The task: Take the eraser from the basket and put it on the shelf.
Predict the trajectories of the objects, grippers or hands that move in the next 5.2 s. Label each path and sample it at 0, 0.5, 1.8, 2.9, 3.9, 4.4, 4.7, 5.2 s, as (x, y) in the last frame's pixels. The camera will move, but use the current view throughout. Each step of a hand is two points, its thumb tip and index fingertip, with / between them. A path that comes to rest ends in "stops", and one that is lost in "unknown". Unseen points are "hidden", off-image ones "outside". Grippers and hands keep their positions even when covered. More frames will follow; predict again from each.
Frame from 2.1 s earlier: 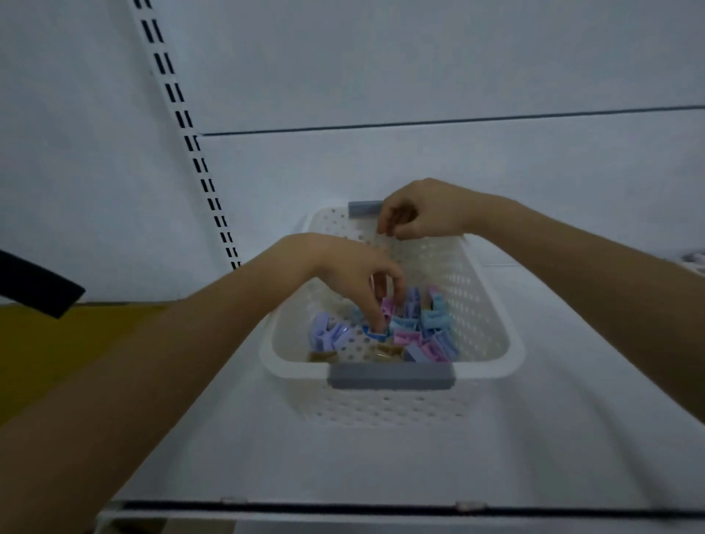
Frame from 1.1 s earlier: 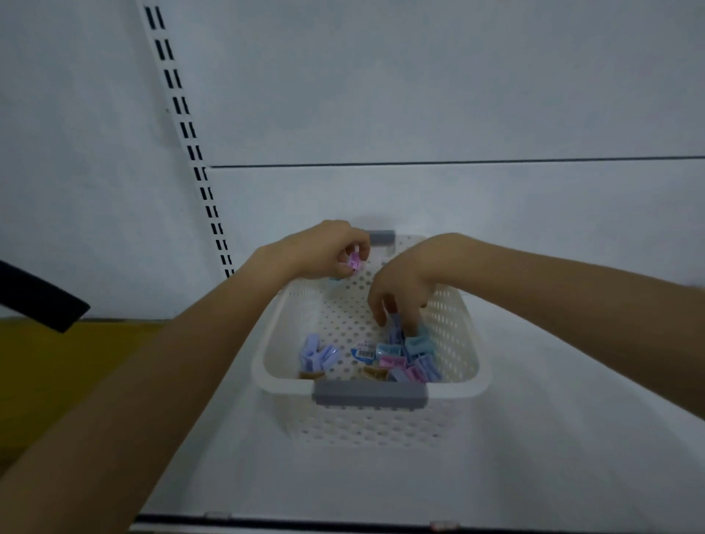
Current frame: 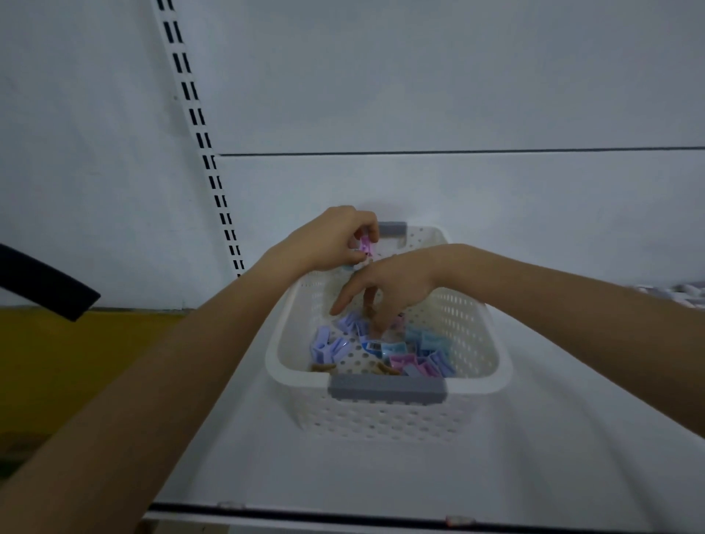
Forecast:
bunch of pink and light blue sharpeners: (365, 244) (365, 243) outside outside hidden hidden hidden hidden
bunch of lavender sharpeners: (354, 324) (365, 308) outside outside hidden hidden hidden hidden
left hand: (367, 254)/(374, 239) (368, 253)/(376, 240) outside outside outside outside outside outside
right hand: (365, 335)/(328, 314) (380, 321)/(351, 311) outside outside outside outside outside outside

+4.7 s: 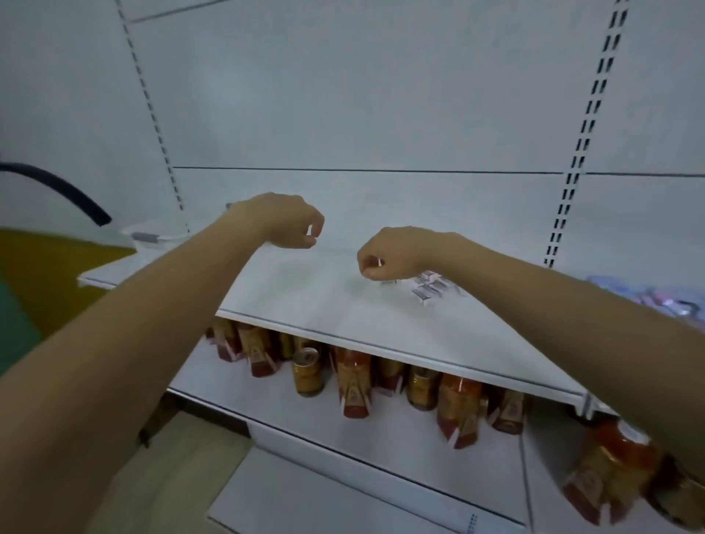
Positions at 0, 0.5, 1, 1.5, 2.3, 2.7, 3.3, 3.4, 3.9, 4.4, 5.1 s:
bunch of lavender and tan sharpeners: hidden hidden hidden (179, 248) (187, 251) (187, 227) (190, 207) (190, 206) (180, 201) (217, 206) (403, 239)
bunch of pink sharpeners: hidden hidden hidden (227, 249) (227, 249) (227, 249) (221, 250) (217, 250) (212, 214) (247, 213) (447, 299)
left hand: (316, 238)/(316, 234) (191, 236)/(194, 235) (170, 217)/(173, 218) (193, 243)/(208, 237) (195, 255)/(208, 253) (197, 232)/(202, 227) (199, 210)/(203, 204) (200, 209)/(201, 203) (191, 206)/(193, 200) (227, 212)/(232, 205) (416, 242)/(428, 237)
right hand: (365, 266)/(366, 273) (215, 252)/(220, 258) (198, 227)/(196, 218) (213, 236)/(217, 230) (209, 234)/(215, 231) (214, 234)/(218, 231) (221, 254)/(221, 253) (218, 252)/(217, 252) (209, 222)/(210, 217) (246, 220)/(244, 215) (440, 313)/(437, 301)

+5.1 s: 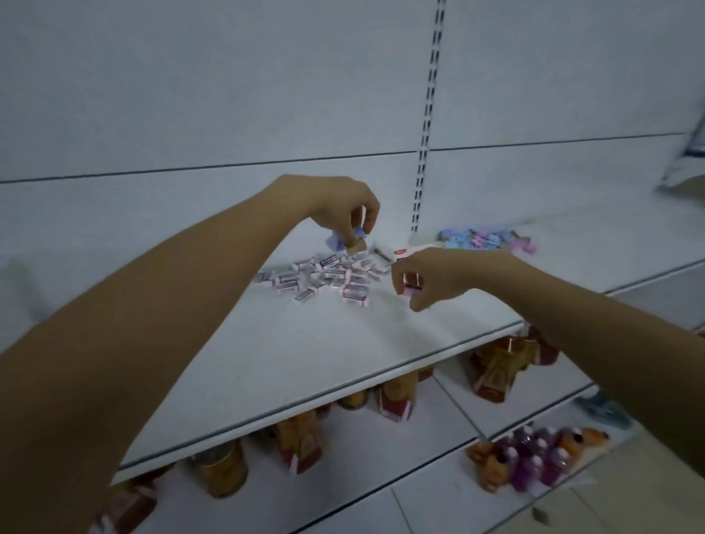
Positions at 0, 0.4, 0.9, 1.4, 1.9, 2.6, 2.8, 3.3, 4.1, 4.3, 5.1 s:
bunch of lavender and tan sharpeners: (347, 240) (456, 214) (493, 217) hidden hidden hidden hidden hidden hidden hidden hidden
bunch of pink sharpeners: (411, 288) (524, 246) (532, 231) hidden hidden hidden hidden hidden hidden hidden hidden
pile of pastel sharpeners: (485, 240) (485, 240) (485, 240) (500, 240) (497, 239) stops
left hand: (355, 240)/(365, 231) (458, 215)/(468, 208) (490, 221)/(496, 213) (494, 240)/(483, 230) (496, 249)/(465, 231) (378, 195)/(368, 197) (282, 213)/(278, 215) outside outside outside outside
right hand: (410, 304)/(401, 294) (521, 257)/(514, 248) (532, 239)/(527, 230) (511, 237)/(503, 234) (526, 239)/(490, 230) (409, 243)/(398, 246) (336, 276)/(330, 282) (74, 335)/(64, 338) outside outside outside

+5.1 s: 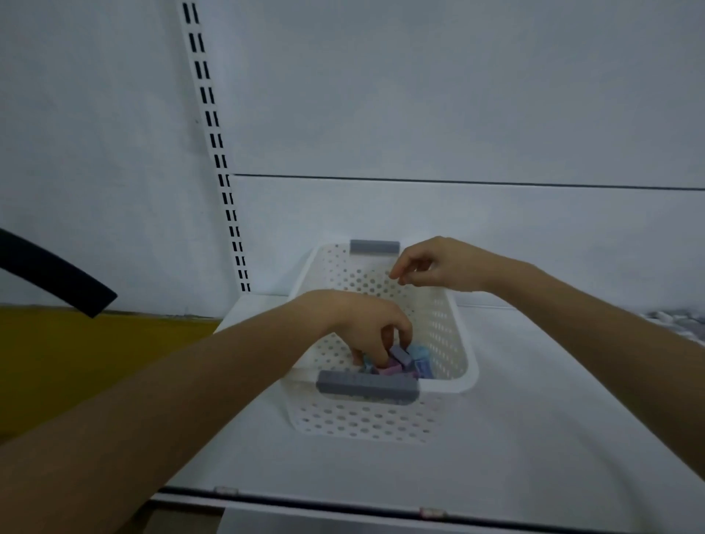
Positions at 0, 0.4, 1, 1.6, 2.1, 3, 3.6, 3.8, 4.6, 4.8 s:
bunch of lavender, pink and blue sharpeners: (392, 361) (364, 312) (359, 289) (361, 289) (361, 285) (637, 245) outside outside outside hidden
bunch of light blue sharpeners: (420, 357) (420, 357) (401, 355) (383, 347) (374, 346) outside outside outside outside hidden
left hand: (387, 361)/(405, 351) (356, 311)/(368, 307) (361, 292)/(364, 281) (357, 291)/(364, 281) (363, 288)/(368, 277) (594, 235)/(621, 235) outside outside outside outside
right hand: (402, 278)/(388, 279) (404, 283)/(391, 274) (407, 360)/(383, 348) (405, 374)/(362, 349) (386, 356)/(360, 348) outside outside outside outside outside

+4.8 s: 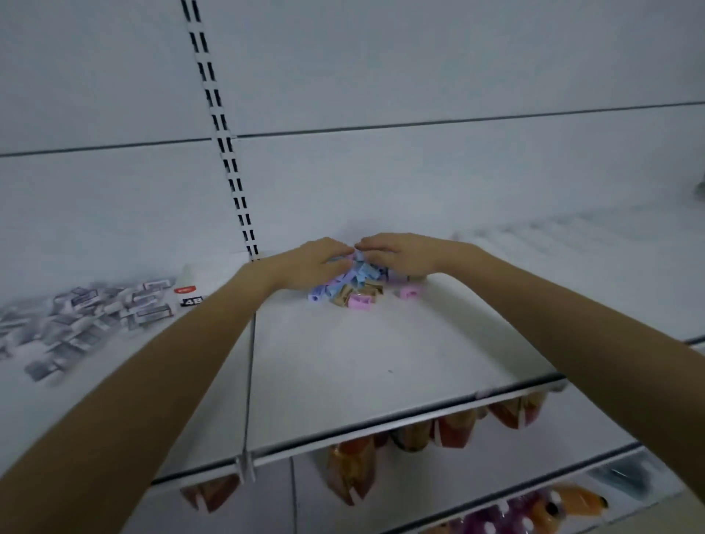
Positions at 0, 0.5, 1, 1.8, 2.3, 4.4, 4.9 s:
left hand: (359, 265)/(355, 271) (367, 276)/(356, 249) (349, 271)/(347, 253) outside unknown
right hand: (365, 257)/(358, 255) (373, 267)/(364, 252) (390, 262)/(373, 263) outside outside outside outside

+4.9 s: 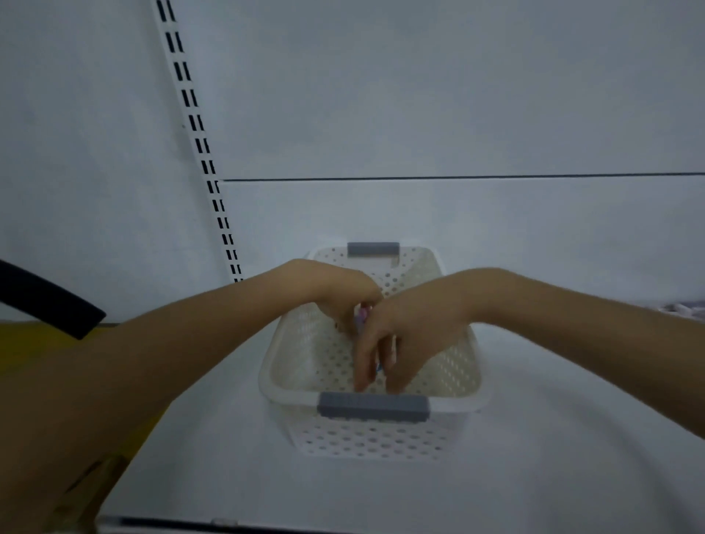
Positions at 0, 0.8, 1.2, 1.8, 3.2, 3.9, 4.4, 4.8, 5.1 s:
lavender and pink sharpener pair: (362, 317) (347, 261) (392, 240) outside outside hidden hidden hidden hidden
left hand: (361, 338)/(373, 328) (347, 277)/(352, 264) (395, 260)/(399, 245) outside outside outside outside outside outside
right hand: (386, 386)/(363, 382) (419, 384)/(425, 378) (462, 275)/(454, 261) outside outside outside outside outside outside

